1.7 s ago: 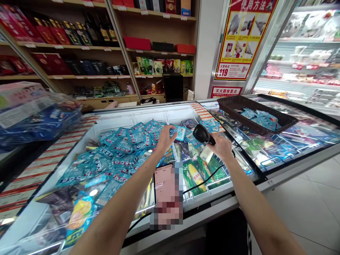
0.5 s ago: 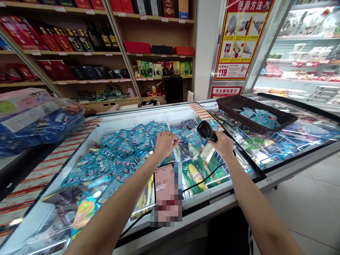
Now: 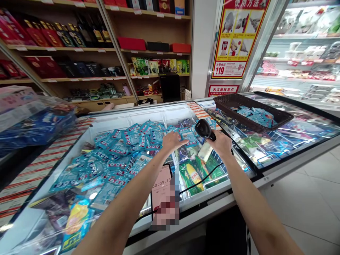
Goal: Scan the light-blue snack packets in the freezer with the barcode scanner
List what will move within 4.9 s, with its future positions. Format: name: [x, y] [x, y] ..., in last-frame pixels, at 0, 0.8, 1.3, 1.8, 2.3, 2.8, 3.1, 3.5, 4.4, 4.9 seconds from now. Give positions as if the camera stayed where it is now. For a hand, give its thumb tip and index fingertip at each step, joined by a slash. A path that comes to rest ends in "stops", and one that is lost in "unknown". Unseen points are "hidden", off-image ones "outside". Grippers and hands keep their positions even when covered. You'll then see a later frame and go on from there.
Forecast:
black handheld barcode scanner: [205, 130] [198, 136] [196, 139] [195, 140] [195, 139] [195, 139] [195, 139] [196, 138] [201, 133] [200, 132]
light-blue snack packet: [173, 140] [178, 133] [177, 134] [177, 134] [176, 133] [176, 133] [177, 133] [175, 132] [185, 133] hidden
light-blue snack packet: hidden hidden hidden hidden hidden hidden hidden hidden [167, 139] [176, 136]
left hand: [189, 141]/[180, 141] [174, 137]/[172, 126] [173, 136]/[172, 128] [173, 137]/[173, 128] [173, 136]/[172, 128] [173, 136]/[172, 128] [173, 136]/[172, 127] [171, 134]/[169, 125] [180, 137]/[181, 132] [188, 139]/[187, 133]
right hand: [208, 138]/[211, 131] [204, 143]/[205, 135] [201, 146]/[201, 138] [200, 146]/[200, 138] [200, 146]/[200, 138] [201, 147]/[200, 139] [201, 146]/[201, 138] [202, 145]/[202, 138] [206, 141]/[208, 133] [205, 140]/[207, 133]

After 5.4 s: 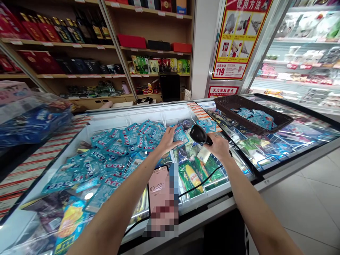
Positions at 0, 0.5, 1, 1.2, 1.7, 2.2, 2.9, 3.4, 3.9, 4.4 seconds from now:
black handheld barcode scanner: [200, 135] [198, 137] [198, 137] [198, 138] [197, 139] [196, 139] [198, 137] [197, 136] [204, 133] [211, 124]
left hand: [183, 142]/[179, 127] [176, 133]/[172, 132] [177, 134]/[173, 133] [177, 134]/[173, 133] [176, 134]/[172, 131] [176, 134]/[172, 131] [175, 134]/[172, 124] [180, 140]/[184, 132] [170, 143]/[174, 138] [179, 142]/[181, 133]
right hand: [205, 143]/[207, 136] [204, 145]/[205, 137] [204, 145]/[204, 137] [203, 145]/[204, 137] [202, 146]/[203, 139] [203, 147]/[202, 139] [204, 144]/[204, 137] [204, 144]/[204, 136] [209, 142]/[210, 134] [212, 133]/[216, 130]

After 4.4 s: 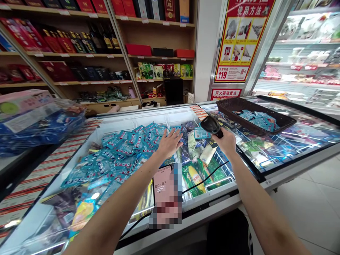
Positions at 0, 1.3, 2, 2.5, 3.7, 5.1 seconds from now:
black handheld barcode scanner: [212, 126] [211, 127] [223, 122] [222, 121] [194, 134] [190, 138]
light-blue snack packet: [202, 133] [202, 133] [202, 133] [205, 128] [176, 144] [174, 144]
left hand: [181, 143]/[184, 135] [158, 143]/[161, 138] [189, 133]/[187, 127] [216, 132]/[216, 126] [173, 151]/[171, 137] [167, 145]/[166, 138]
right hand: [213, 134]/[217, 132] [211, 135]/[216, 133] [222, 129]/[225, 131] [221, 128]/[223, 130] [199, 141]/[199, 134] [196, 143]/[197, 136]

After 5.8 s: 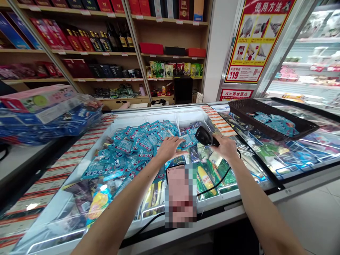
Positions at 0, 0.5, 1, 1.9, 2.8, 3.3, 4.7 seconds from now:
black handheld barcode scanner: [206, 137] [207, 135] [202, 140] [196, 143] [201, 140] stops
light-blue snack packet: [176, 144] [177, 136] [175, 130] [176, 134] [168, 133] [168, 133] hidden
light-blue snack packet: hidden hidden hidden hidden hidden [158, 138] [170, 134]
left hand: [187, 152]/[186, 141] [174, 137]/[175, 135] [169, 136]/[171, 129] [169, 136]/[175, 133] [160, 137]/[159, 133] [164, 135]/[161, 138] [172, 135]/[170, 129]
right hand: [211, 144]/[212, 136] [213, 143]/[214, 135] [209, 147]/[207, 139] [203, 149]/[202, 141] [208, 146]/[207, 138] stops

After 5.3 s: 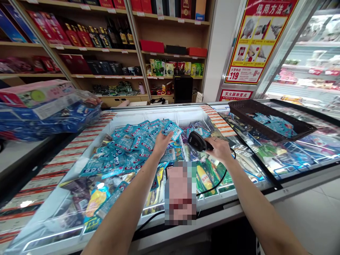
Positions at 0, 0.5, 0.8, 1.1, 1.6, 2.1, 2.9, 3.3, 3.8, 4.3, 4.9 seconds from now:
black handheld barcode scanner: [199, 142] [198, 143] [198, 143] [198, 143] [198, 143] [200, 142] [203, 139] [207, 136] [208, 133] [206, 135] [201, 139]
light-blue snack packet: hidden hidden hidden hidden hidden hidden hidden [162, 137] [181, 133] [191, 129] [182, 133]
left hand: [174, 132]/[172, 130] [175, 134]/[172, 130] [176, 136]/[173, 133] [177, 135]/[173, 134] [178, 135]/[173, 135] [176, 135]/[169, 128] [157, 134]/[152, 126] [171, 135]/[171, 129] [191, 130]/[190, 127] [188, 131]/[184, 118] [176, 132]/[173, 128]
right hand: [206, 148]/[204, 140] [204, 149]/[203, 141] [205, 148]/[203, 141] [205, 149]/[203, 141] [205, 148]/[204, 141] [207, 147]/[205, 140] [209, 146]/[208, 138] [212, 143]/[213, 136] [213, 141]/[215, 134] [212, 141]/[213, 135] [208, 146]/[206, 139]

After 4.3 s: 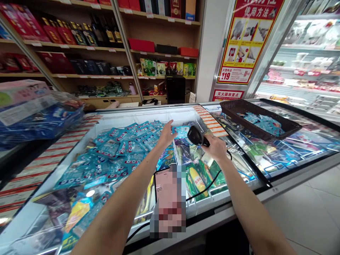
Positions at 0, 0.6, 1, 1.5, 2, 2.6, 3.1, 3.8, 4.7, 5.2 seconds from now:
black handheld barcode scanner: [197, 137] [191, 142] [189, 143] [189, 144] [191, 142] [197, 138] [199, 136] [199, 133] [197, 136] [192, 142]
light-blue snack packet: [181, 132] [171, 136] [171, 135] [171, 136] [171, 135] [169, 136] hidden hidden hidden hidden
light-blue snack packet: hidden hidden hidden hidden hidden hidden [166, 143] [180, 139] [174, 132] [167, 131]
left hand: [178, 133]/[173, 121] [165, 136]/[162, 131] [165, 136]/[161, 131] [165, 136]/[162, 131] [165, 136]/[161, 129] [166, 141]/[172, 136] [170, 141]/[176, 138] [193, 141]/[191, 137] [176, 136]/[170, 127] [167, 135]/[165, 133]
right hand: [203, 143]/[204, 137] [198, 149]/[197, 141] [197, 150]/[195, 143] [197, 151]/[195, 142] [198, 149]/[197, 141] [203, 146]/[204, 138] [204, 143]/[205, 137] [205, 141]/[206, 134] [203, 143]/[204, 136] [199, 148]/[198, 140]

